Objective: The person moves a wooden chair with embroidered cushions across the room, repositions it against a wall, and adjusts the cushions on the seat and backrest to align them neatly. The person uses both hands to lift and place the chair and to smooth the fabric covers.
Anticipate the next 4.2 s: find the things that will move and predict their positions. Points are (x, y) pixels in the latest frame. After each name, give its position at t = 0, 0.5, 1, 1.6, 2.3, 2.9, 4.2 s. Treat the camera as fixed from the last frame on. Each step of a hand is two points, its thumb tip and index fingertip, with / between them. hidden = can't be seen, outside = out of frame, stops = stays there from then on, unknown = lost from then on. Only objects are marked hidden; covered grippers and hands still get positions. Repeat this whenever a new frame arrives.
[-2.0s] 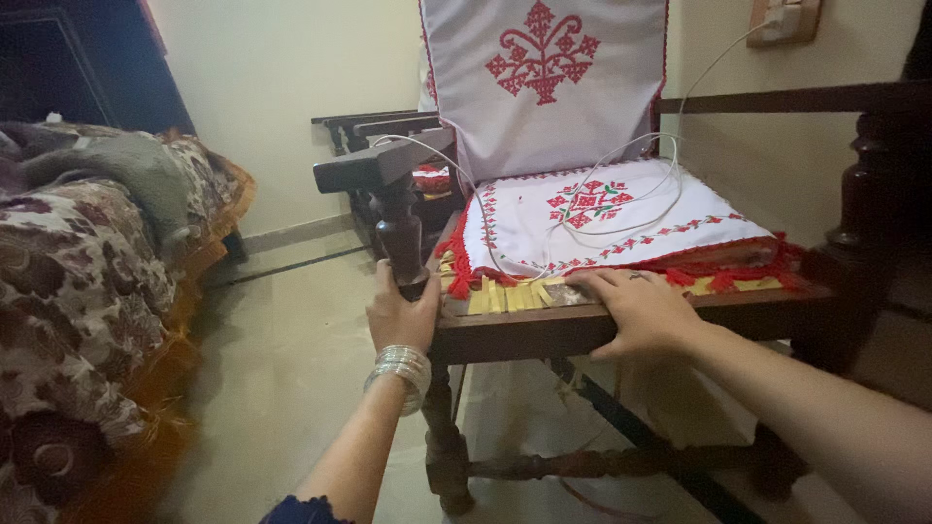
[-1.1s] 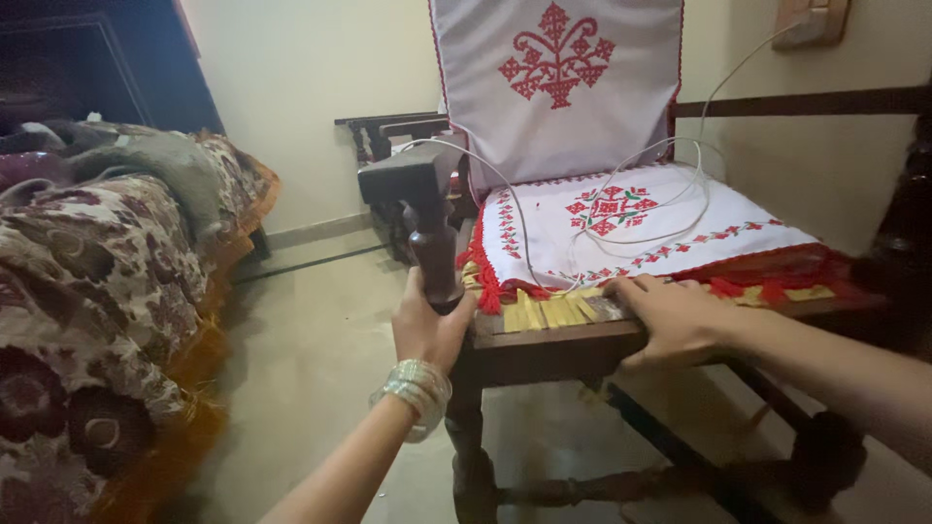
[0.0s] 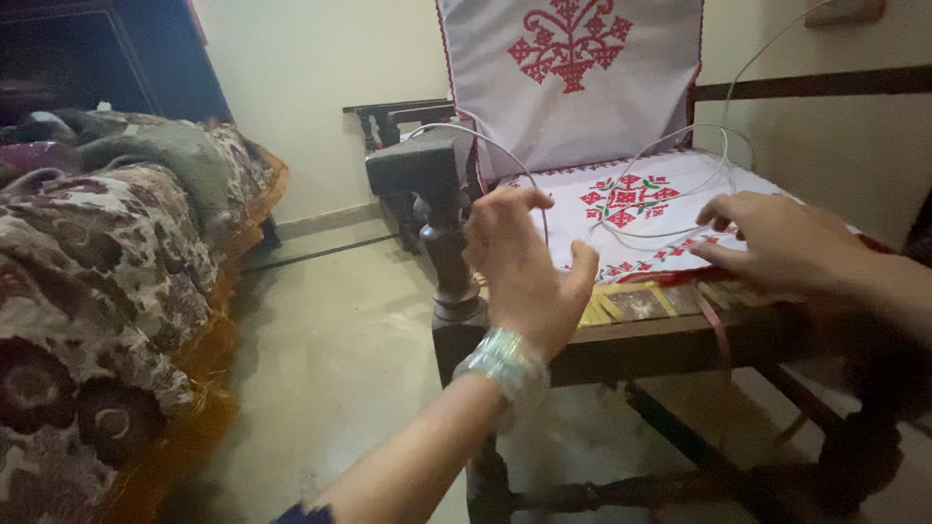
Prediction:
left hand: (577, 246)/(540, 202) (585, 292)/(535, 259) (592, 286)/(527, 252) (586, 275)/(527, 254) (568, 270)/(529, 253) (580, 279)/(536, 248) (594, 281)/(525, 249)
right hand: (699, 250)/(717, 224) (751, 273)/(733, 243) (743, 269)/(736, 246) (734, 279)/(723, 248) (733, 264)/(736, 224) (777, 200)/(784, 208) (763, 217)/(775, 246)

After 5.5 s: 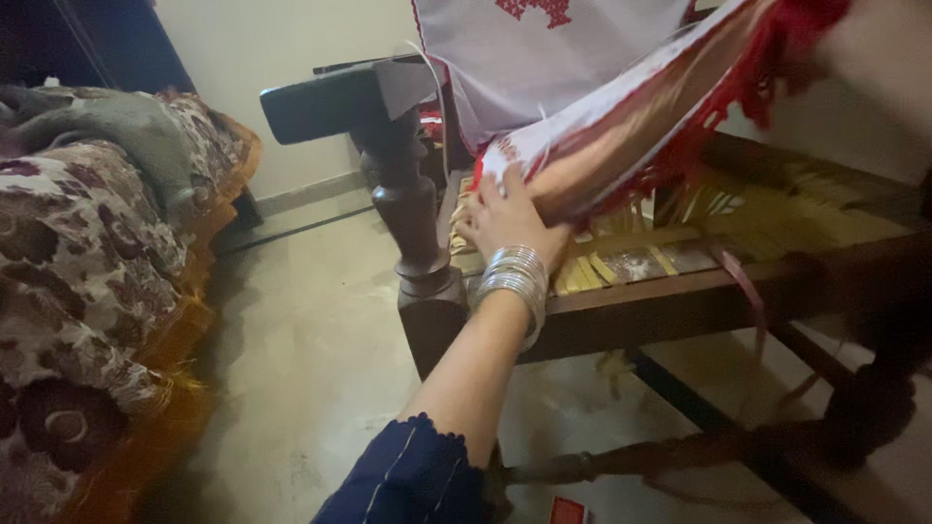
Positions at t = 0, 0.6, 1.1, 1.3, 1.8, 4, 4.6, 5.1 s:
dark wooden armchair: (619, 218) (619, 218) (619, 218) (619, 218) (619, 218) (600, 248) (629, 218) (656, 231)
white embroidered seat cushion: (626, 124) (651, 171) (642, 188) (639, 184) (640, 181) (675, 257) stops
left hand: (566, 231)/(512, 168) (526, 250)/(520, 192) (529, 263)/(509, 213) (546, 259)/(527, 199) (535, 197)/(494, 112) (365, 258)/(329, 242) (460, 218)/(394, 194) (444, 221)/(388, 196)
right hand: (789, 30)/(773, 46) (830, 119)/(845, 158) (823, 172)/(879, 194) (816, 168)/(863, 158) (821, 169)/(876, 130) (838, 147)/(854, 120) (904, 167)/(906, 140) outside

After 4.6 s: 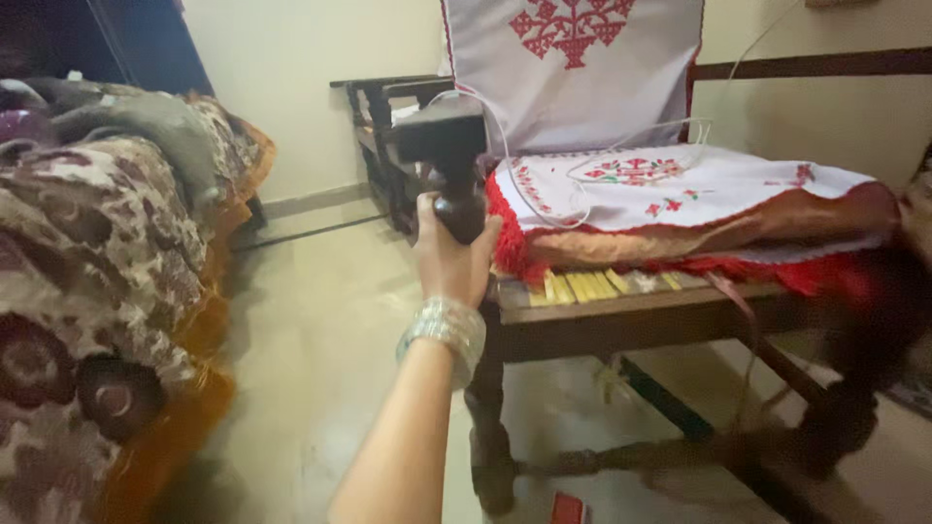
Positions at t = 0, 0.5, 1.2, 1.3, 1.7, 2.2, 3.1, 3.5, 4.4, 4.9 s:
dark wooden armchair: (633, 233) (665, 246) (664, 301) (653, 298) (629, 284) (642, 274) (661, 268) (670, 255) (596, 255) (640, 269)
left hand: (499, 221)/(444, 198) (486, 222)/(439, 199) (421, 264)/(380, 242) (419, 266)/(382, 244) (395, 258)/(362, 241) (441, 268)/(417, 260) (480, 269)/(429, 258) (482, 285)/(434, 241) (478, 189)/(366, 92) (337, 235)/(295, 211)
right hand: (866, 204)/(868, 181) outside outside outside (928, 342)/(925, 307) outside (909, 300)/(921, 267) outside (917, 161)/outside (878, 193)/outside

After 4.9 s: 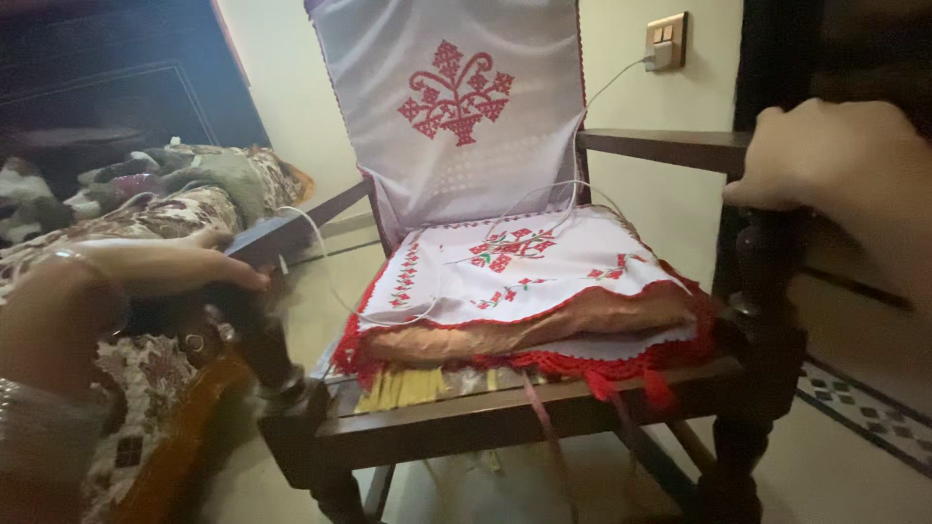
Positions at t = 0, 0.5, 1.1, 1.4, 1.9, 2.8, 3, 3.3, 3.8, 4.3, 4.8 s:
dark wooden armchair: (510, 291) (515, 272) (509, 283) (488, 301) (441, 323) (453, 309) (467, 305) (481, 298) (486, 298) (479, 291) (475, 293)
left hand: (256, 285)/(234, 265) (211, 299)/(194, 280) (225, 308)/(198, 267) (209, 315)/(183, 272) (159, 294)/(153, 295) (176, 259)/(187, 280) (178, 269)/(176, 292) (191, 245)/(181, 265) (202, 250)/(190, 258) (207, 262)/(186, 275) (218, 252)/(211, 280)
right hand: (749, 199)/(800, 161) (741, 218)/(792, 169) (720, 235)/(765, 190) (710, 220)/(759, 169) (699, 218)/(752, 166) (721, 194)/(773, 151) (732, 201)/(775, 168) (731, 191)/(760, 156) (730, 190)/(749, 158) (720, 181)/(769, 129) (721, 181)/(751, 136)

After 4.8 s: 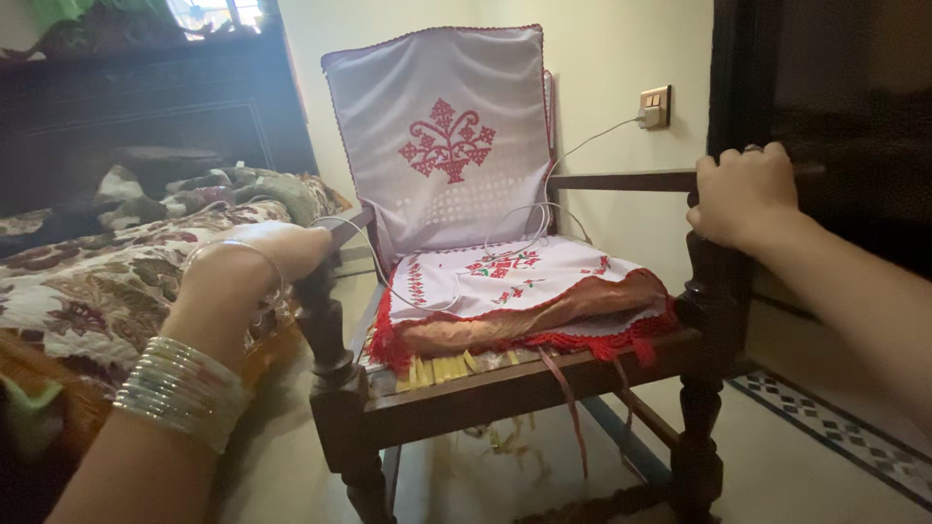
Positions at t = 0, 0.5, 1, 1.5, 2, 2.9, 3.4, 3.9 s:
dark wooden armchair: (502, 291) (502, 294) (507, 303) (533, 295) (530, 299) (527, 300) (494, 316) (456, 329)
left hand: (322, 243)/(307, 268) (321, 237)/(305, 267) (364, 227)/(322, 263) (398, 222)/(358, 260) (382, 228)/(344, 252) (364, 259)/(358, 242) (250, 267)/(245, 246) (177, 291)/(147, 261)
right hand: (699, 215)/(721, 181) (566, 330)/(559, 294) (545, 407)/(519, 341) (568, 415)/(538, 346) (573, 392)/(536, 350) (578, 388)/(540, 349) (478, 417)/(447, 379) (395, 443)/(372, 398)

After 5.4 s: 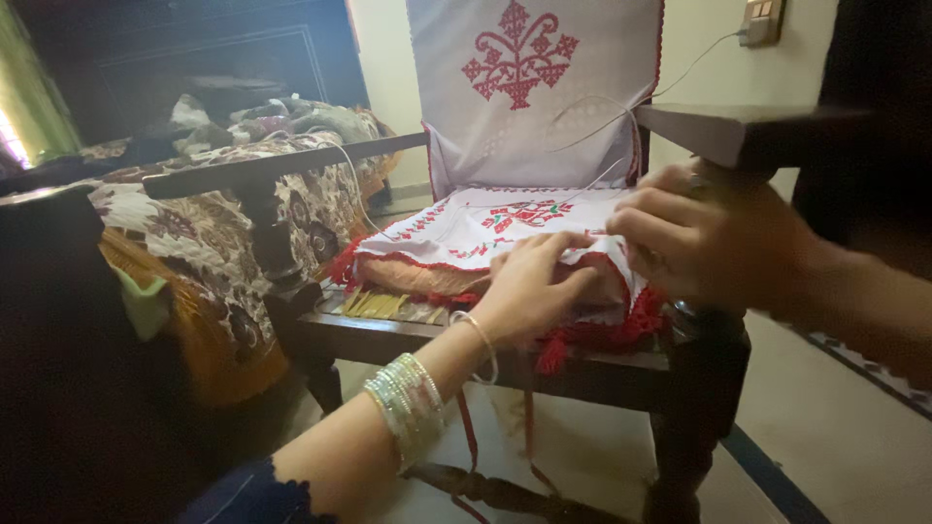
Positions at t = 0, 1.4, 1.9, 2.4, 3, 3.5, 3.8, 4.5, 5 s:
dark wooden armchair: (517, 255) (508, 256) (479, 253) (447, 282) (424, 310) (435, 317) (425, 318) (425, 313) (384, 351)
white embroidered seat cushion: (507, 245) (371, 336) stops
left hand: (593, 274)/(586, 242) (748, 272)/(711, 259) (708, 279)/(690, 286) (608, 352)/(594, 334) (454, 370)/(452, 359) (451, 378)/(443, 377) (455, 405)/(438, 382) (470, 413)/(447, 387) (233, 438)/(131, 423)
right hand: (633, 243)/(626, 225) (684, 188)/(728, 82) (625, 183)/(638, 125) (512, 217)/(506, 158) (350, 290)/(325, 220) (345, 312)/(331, 254) (340, 329)/(317, 260) (340, 332)/(298, 264) (216, 362)/(169, 270)

